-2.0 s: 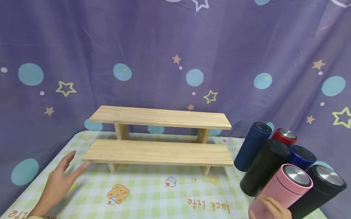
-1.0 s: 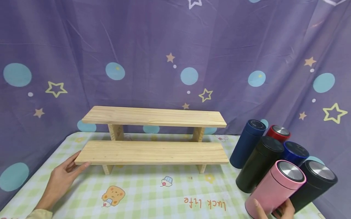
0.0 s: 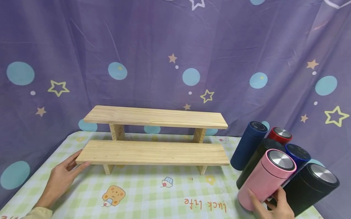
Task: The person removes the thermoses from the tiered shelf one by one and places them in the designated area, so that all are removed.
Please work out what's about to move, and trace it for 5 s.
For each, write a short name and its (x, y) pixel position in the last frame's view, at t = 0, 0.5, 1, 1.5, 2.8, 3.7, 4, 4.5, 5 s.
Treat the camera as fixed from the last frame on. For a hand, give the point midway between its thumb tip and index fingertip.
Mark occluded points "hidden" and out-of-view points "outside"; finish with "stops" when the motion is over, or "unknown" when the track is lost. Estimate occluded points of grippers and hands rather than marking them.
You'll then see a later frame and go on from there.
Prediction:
pink thermos: (267, 179) (253, 169) (240, 159) (225, 150) (192, 123) (173, 104) (169, 99) (162, 93) (160, 91)
right hand: (256, 187) (241, 177) (230, 169) (216, 159) (183, 131) (165, 111) (162, 105) (157, 99) (154, 96)

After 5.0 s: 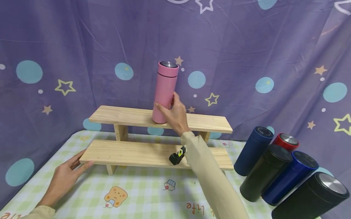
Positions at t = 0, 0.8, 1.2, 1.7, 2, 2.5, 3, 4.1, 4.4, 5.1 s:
right hand: (159, 97) (158, 99) (168, 106) (181, 126) (191, 138) (202, 154) (219, 169) (257, 188) (260, 187) (260, 178)

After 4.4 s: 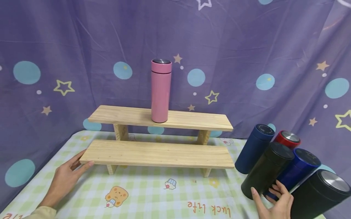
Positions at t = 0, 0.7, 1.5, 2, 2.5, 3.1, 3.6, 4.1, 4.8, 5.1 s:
all-black thermos: (267, 170) (267, 171) (267, 171) (266, 170) (266, 166) (264, 162) (257, 156) (248, 150) (235, 140) (231, 136)
right hand: (262, 186) (261, 176) (260, 175) (258, 174) (258, 171) (254, 167) (248, 162) (239, 156) (227, 146) (223, 142)

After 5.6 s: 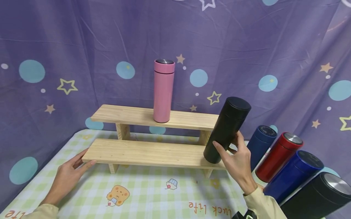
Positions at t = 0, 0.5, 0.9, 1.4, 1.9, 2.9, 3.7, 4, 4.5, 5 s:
all-black thermos: (227, 130) (219, 123) (213, 117) (208, 110) (202, 103) (195, 94) stops
right hand: (218, 136) (210, 128) (204, 123) (200, 115) (194, 109) (188, 98) (188, 97) (193, 102) (207, 117) (223, 131)

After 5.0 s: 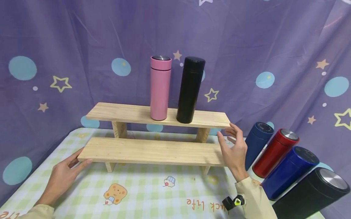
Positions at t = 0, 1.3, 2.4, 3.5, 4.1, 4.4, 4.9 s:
matte navy blue thermos: (256, 144) (256, 144) (253, 146) (253, 144) (254, 139) (254, 135) (254, 130)
right hand: (221, 128) (250, 152) (249, 150) (248, 147) (249, 142) (248, 140) (247, 136)

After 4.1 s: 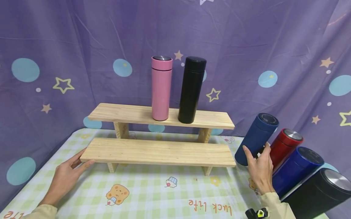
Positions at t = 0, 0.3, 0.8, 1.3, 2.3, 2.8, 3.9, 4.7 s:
matte navy blue thermos: (256, 139) (256, 135) (257, 130) (255, 125) (244, 113) (236, 105) (224, 95) (219, 94)
right hand: (251, 143) (251, 140) (249, 136) (246, 131) (236, 120) (227, 111) (217, 100) (214, 98)

